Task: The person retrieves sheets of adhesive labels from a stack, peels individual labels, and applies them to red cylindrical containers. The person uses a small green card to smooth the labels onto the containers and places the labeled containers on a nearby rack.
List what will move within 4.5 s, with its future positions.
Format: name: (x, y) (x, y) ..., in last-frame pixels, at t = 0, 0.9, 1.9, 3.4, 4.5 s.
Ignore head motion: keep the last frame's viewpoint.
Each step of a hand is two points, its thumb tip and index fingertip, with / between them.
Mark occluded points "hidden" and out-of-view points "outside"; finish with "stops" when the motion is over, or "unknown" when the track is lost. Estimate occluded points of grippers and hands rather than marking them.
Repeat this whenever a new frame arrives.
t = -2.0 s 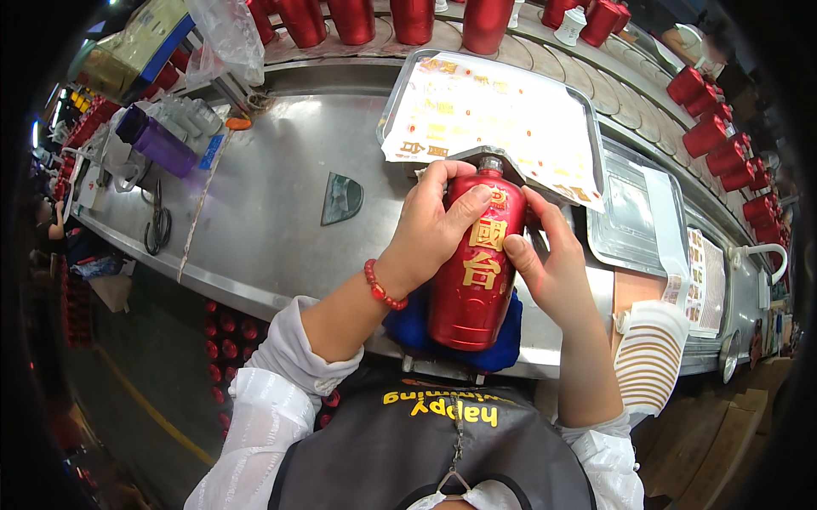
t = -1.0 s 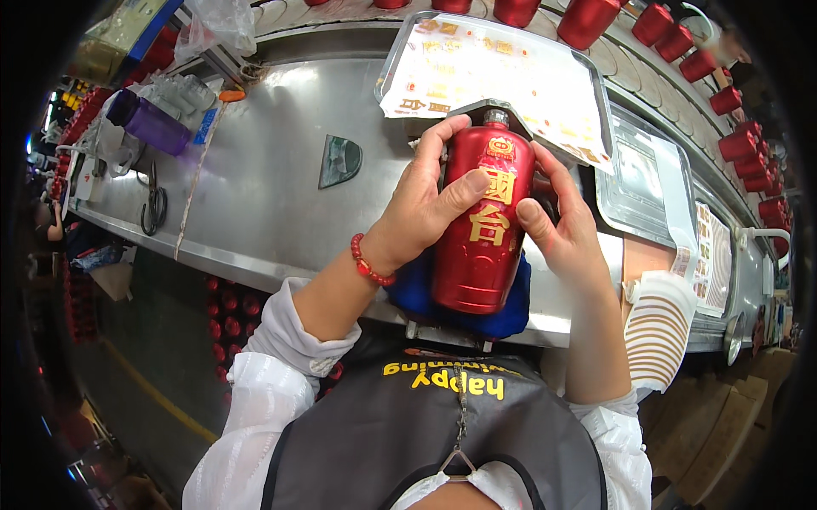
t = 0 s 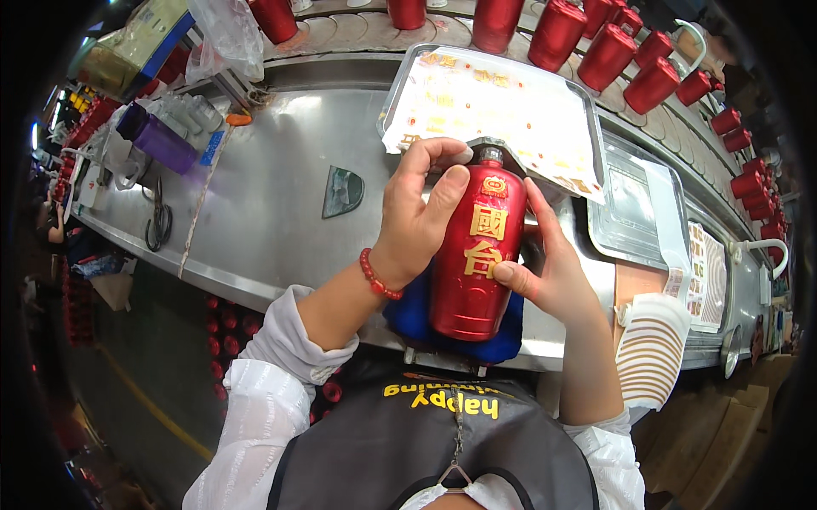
red bottle with gold characters: (479, 249) (478, 246) (478, 249) (458, 246) (471, 250)
small green smoothing card: hidden (523, 130) (556, 210) hidden hidden
left hand: (462, 177)/(464, 156) (485, 233)/(511, 196) (464, 338)/(439, 251) (438, 322)/(403, 239) (467, 328)/(442, 234)
right hand: (490, 276)/(526, 185) (523, 141)/(528, 128) (523, 217)/(529, 195) (686, 268)/(683, 274) (642, 232)/(640, 212)

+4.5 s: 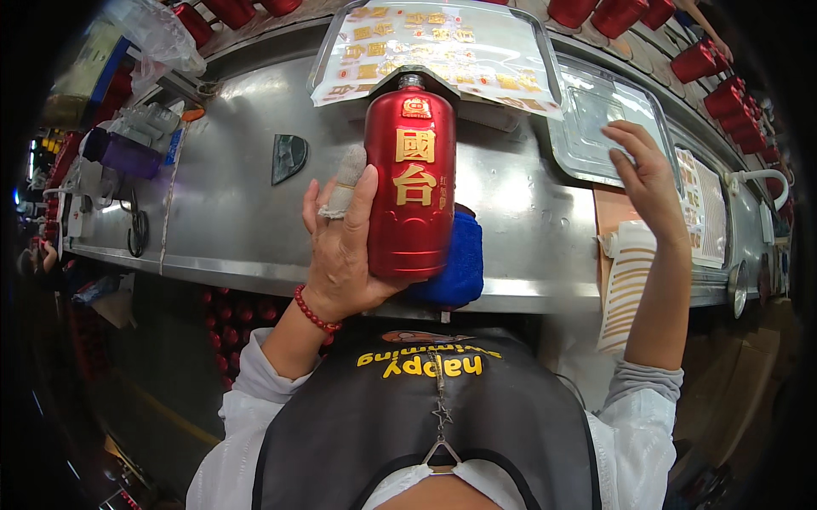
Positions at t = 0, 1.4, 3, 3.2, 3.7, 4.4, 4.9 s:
thin gold label strip: hidden (637, 334) (503, 289) (466, 289) (427, 264) (429, 259) (430, 258)
left hand: (426, 271)/(372, 169) (598, 340)/(590, 346) (406, 262)/(369, 206) (427, 287)/(409, 216) (398, 268)/(383, 263) (396, 255)/(383, 256) (399, 253)/(382, 257)
right hand: (619, 151)/(613, 130) (611, 359)/(612, 346) (521, 316)/(527, 312) (486, 312)/(485, 306) (450, 275)/(460, 269) (451, 261)/(462, 263) (452, 260)/(466, 263)

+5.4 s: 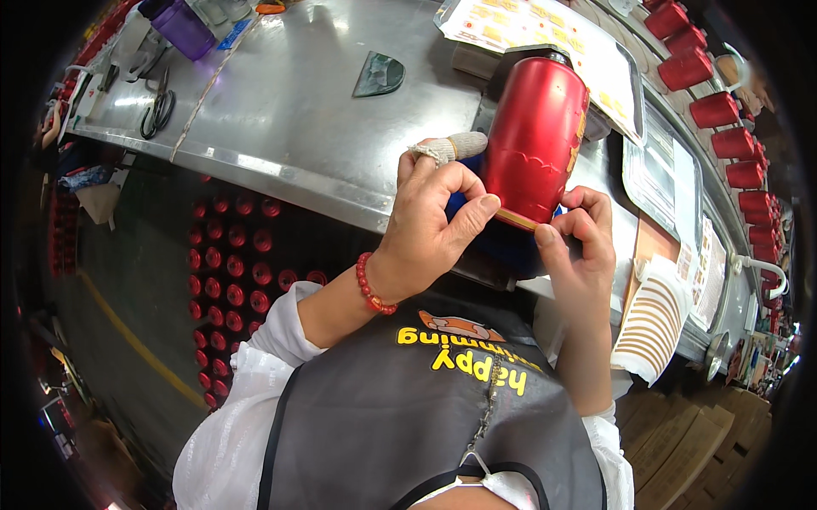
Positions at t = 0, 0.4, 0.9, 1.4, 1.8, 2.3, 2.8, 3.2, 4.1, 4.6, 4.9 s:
left hand: (492, 202)/(474, 201) (465, 202)/(465, 175) (484, 192)/(468, 149) (502, 202)/(471, 150) (484, 191)/(471, 147) (487, 188)/(472, 147) (503, 202)/(472, 148) (499, 198)/(472, 148) (487, 197)/(469, 143) (460, 203)/(458, 165) (483, 188)/(474, 153)
right hand: (536, 229)/(551, 235) (537, 231)/(552, 241) (545, 235)/(559, 243) (544, 236)/(557, 243) (544, 235)/(558, 242) (550, 243)/(564, 249) (546, 236)/(560, 244) (544, 231)/(557, 242) (539, 228)/(552, 234) (545, 238)/(557, 241) (548, 243)/(561, 247)

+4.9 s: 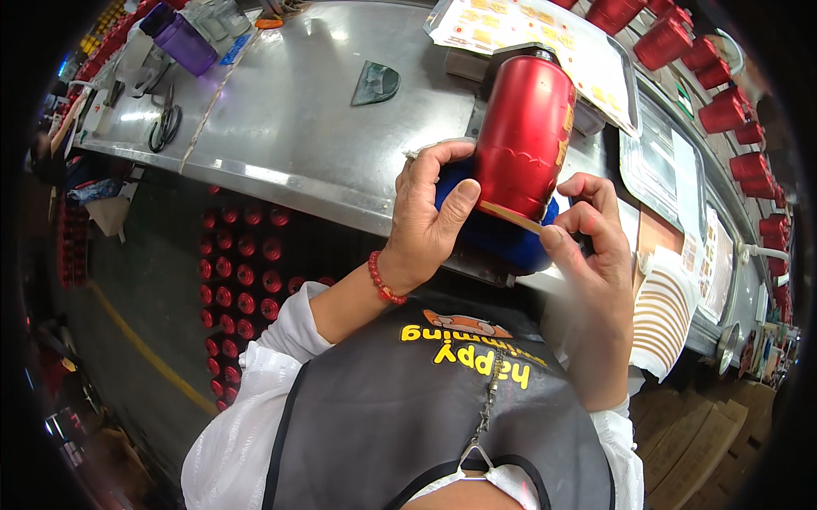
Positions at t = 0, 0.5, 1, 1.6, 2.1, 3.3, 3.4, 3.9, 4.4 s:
thin gold label strip: (511, 217) (512, 213) (522, 216) (616, 184) (666, 166) (511, 213) stops
left hand: (477, 185)/(468, 152) (470, 176)/(466, 145) (471, 180)/(467, 145) (469, 204)/(457, 157) (564, 175)/(580, 143) (483, 196)/(470, 194) stops
right hand: (543, 235)/(557, 238) (544, 231)/(559, 237) (554, 232)/(567, 236) (658, 135)/(665, 143) (680, 176)/(688, 182) (538, 223)/(551, 229) stops

